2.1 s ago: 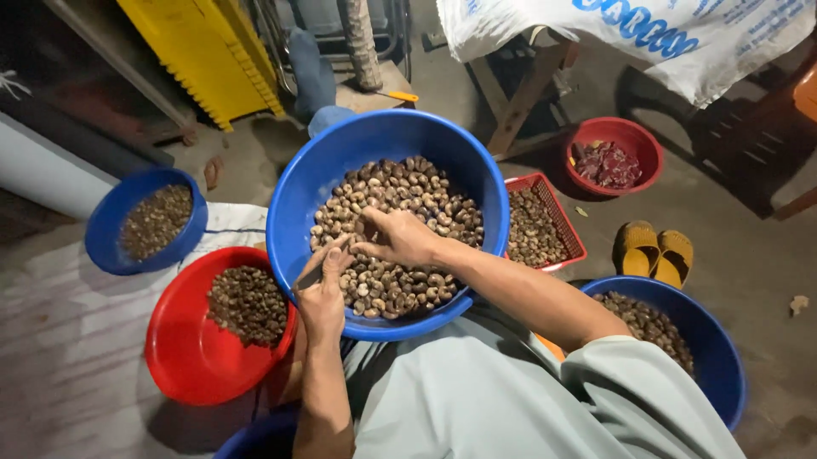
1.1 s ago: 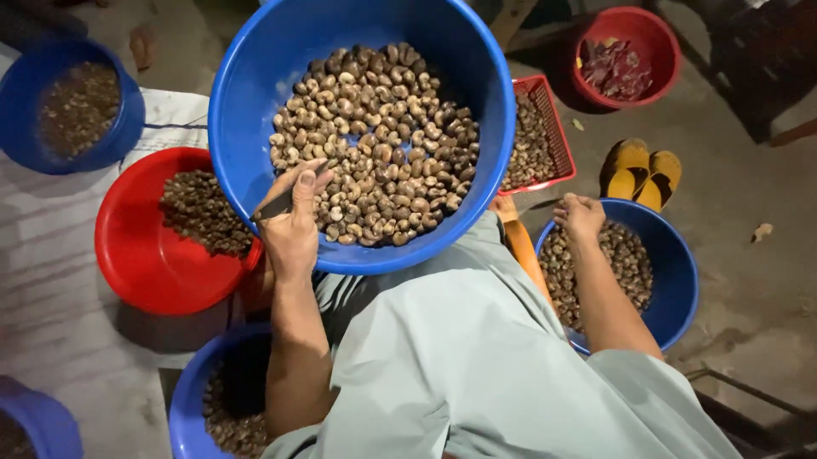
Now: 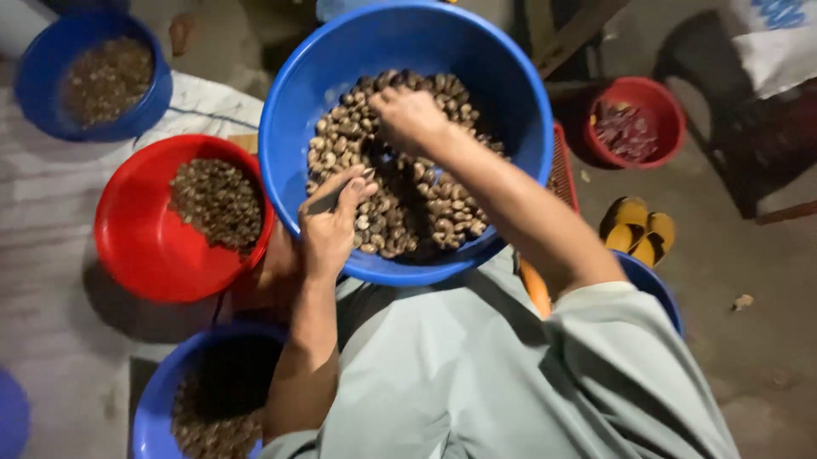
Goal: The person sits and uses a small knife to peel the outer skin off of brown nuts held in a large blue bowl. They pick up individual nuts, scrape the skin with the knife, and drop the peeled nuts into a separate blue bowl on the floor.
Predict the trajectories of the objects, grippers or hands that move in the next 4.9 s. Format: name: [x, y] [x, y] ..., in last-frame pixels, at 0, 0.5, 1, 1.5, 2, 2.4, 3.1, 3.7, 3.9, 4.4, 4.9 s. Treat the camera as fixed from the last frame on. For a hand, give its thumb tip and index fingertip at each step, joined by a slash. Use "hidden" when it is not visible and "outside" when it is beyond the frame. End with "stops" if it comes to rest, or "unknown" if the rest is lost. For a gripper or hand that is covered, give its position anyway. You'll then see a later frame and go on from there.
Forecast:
small knife: [332, 199] [335, 197] [330, 195] [316, 197] [315, 196] [316, 197] [314, 198] stops
left hand: [358, 187]/[361, 174] [364, 183]/[368, 171] [353, 176]/[361, 163] [338, 172]/[346, 157] [335, 174]/[340, 159] [339, 174]/[344, 160] [337, 175]/[342, 163] [335, 174]/[337, 159] [339, 174]/[344, 161] [338, 173]/[349, 157] [335, 174]/[342, 158]
right hand: [387, 126]/[382, 103] [393, 135]/[381, 110] [374, 145]/[383, 121] [366, 157]/[370, 154] [368, 162]/[366, 156] [368, 166]/[368, 158] [364, 169]/[364, 155] [362, 173]/[363, 151] [362, 179]/[364, 155] [365, 176]/[369, 153] [367, 172]/[369, 155]

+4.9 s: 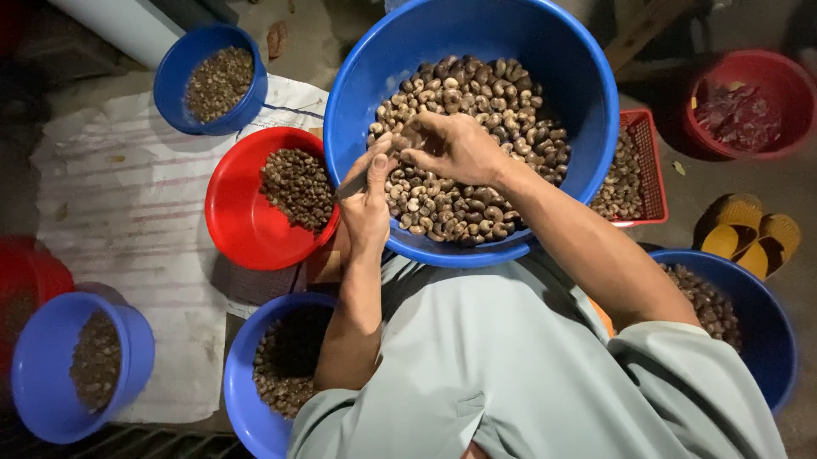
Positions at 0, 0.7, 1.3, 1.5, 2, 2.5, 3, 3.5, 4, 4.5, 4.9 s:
left hand: [378, 156]/[386, 141] [382, 156]/[390, 143] [379, 153]/[386, 144] [382, 153]/[393, 144] [386, 148]/[397, 139] [392, 159]/[396, 145] [391, 160]/[397, 148] [391, 156]/[403, 143] [380, 150]/[389, 137] [391, 155]/[398, 141] [392, 154]/[399, 141]
right hand: [410, 155]/[412, 139] [413, 157]/[416, 144] [613, 122]/[631, 103] [671, 200]/[672, 210] [692, 227]/[715, 232] [491, 96]/[475, 69] [463, 103]/[458, 97] [453, 124]/[462, 104] [409, 149]/[402, 125] [411, 160]/[413, 140] [416, 160]/[411, 136]

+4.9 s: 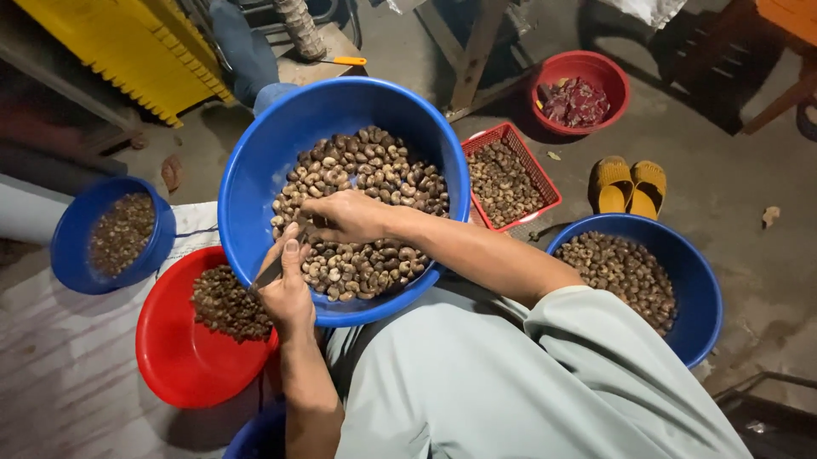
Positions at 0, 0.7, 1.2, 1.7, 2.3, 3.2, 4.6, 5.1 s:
left hand: [287, 242]/[291, 228] [281, 245]/[287, 232] [282, 244]/[288, 230] [283, 243]/[290, 230] [270, 246]/[280, 230] [285, 244]/[290, 234] [281, 247]/[291, 236] [286, 252]/[289, 238]
right hand: [316, 238]/[304, 218] [319, 238]/[307, 221] [323, 238]/[310, 217] [320, 237]/[311, 219] [304, 234]/[306, 230] [312, 225]/[313, 226] [565, 183]/[584, 174] [327, 177]/[315, 167]

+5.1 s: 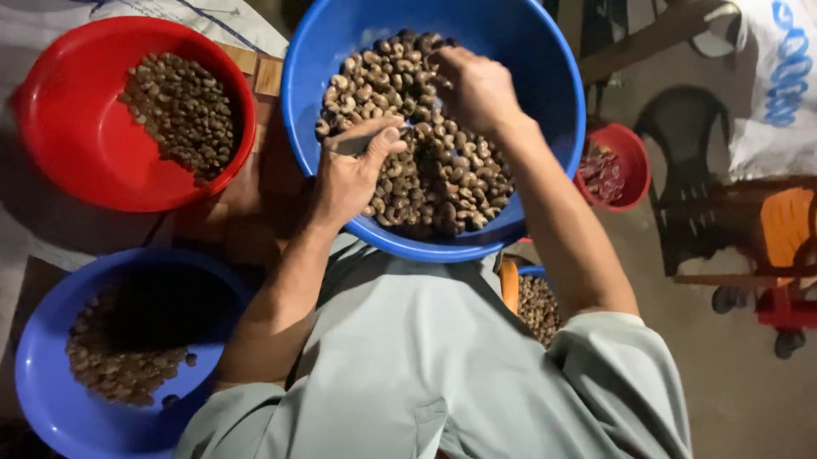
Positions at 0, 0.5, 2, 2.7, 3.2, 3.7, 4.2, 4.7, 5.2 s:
brown nut: hidden [423, 67] [403, 124] [404, 128] [404, 128] [411, 125] [411, 125] hidden hidden
right hand: [440, 85]/[441, 65] [417, 99]/[422, 84] [404, 141]/[395, 112] [393, 145]/[400, 119] [393, 145]/[391, 117] [399, 142]/[402, 113] [403, 143]/[405, 115] [502, 119]/[523, 98] [530, 272]/[538, 274]

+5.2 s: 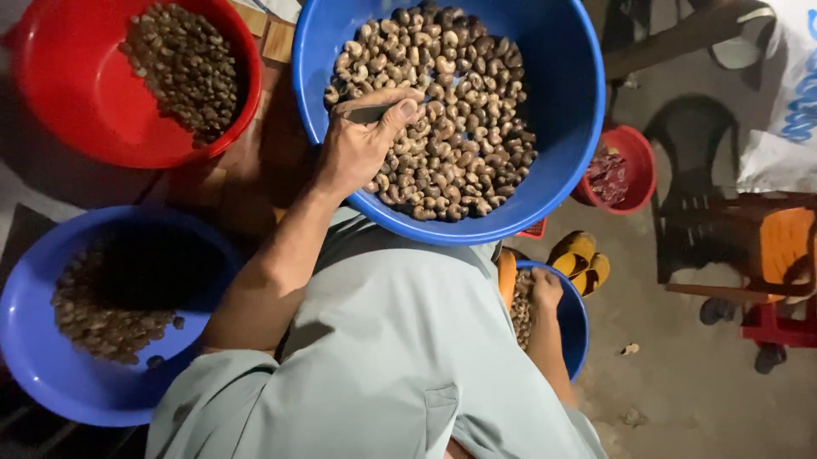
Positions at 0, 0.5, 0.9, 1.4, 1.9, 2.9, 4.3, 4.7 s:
small knife: [371, 113] [364, 113] [347, 112] [341, 109] [345, 110] [385, 110] stops
left hand: [409, 102]/[420, 101] [406, 105]/[410, 86] [385, 95]/[393, 72] [375, 93]/[378, 67] [379, 89]/[394, 71] [418, 91]/[430, 71] [429, 99]/[435, 80] [434, 101]/[439, 85]
right hand: [530, 266]/[538, 269] [569, 252]/[576, 246] [543, 95]/[550, 65] [402, 86]/[391, 57] [396, 101]/[394, 69] [439, 84]/[441, 71] [440, 102]/[436, 68] [439, 105]/[438, 72]

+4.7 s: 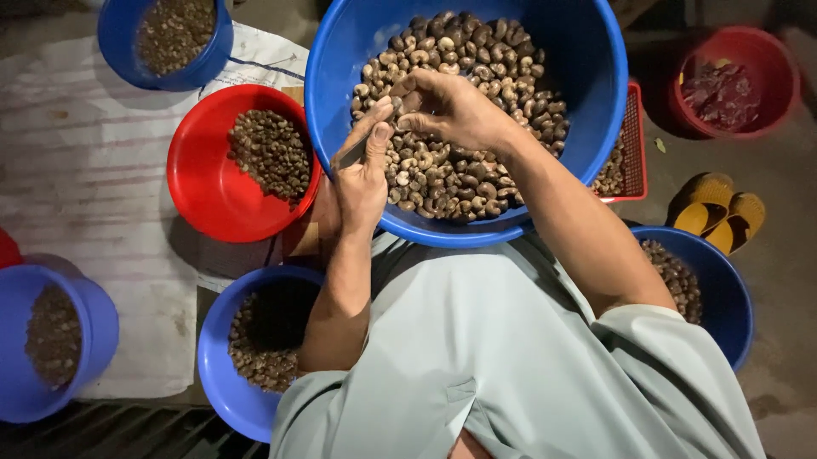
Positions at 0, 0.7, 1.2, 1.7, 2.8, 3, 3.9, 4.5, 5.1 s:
small knife: [354, 153] [351, 153] [348, 158] [341, 162] [341, 158] [328, 158] [316, 166] [320, 163] [334, 160]
left hand: [387, 128]/[392, 111] [382, 129]/[387, 110] [377, 132]/[382, 112] [372, 136]/[373, 114] [363, 138]/[369, 119] [348, 138]/[358, 113] [330, 140]/[340, 115] [339, 139]/[343, 112] [357, 137]/[367, 116]
right hand: [407, 125]/[395, 97] [402, 125]/[398, 97] [394, 128]/[392, 97] [391, 130]/[385, 101] [623, 255]/[619, 256] [637, 251]/[656, 251] [405, 123]/[401, 113] [407, 126]/[384, 101] [384, 123]/[375, 98]

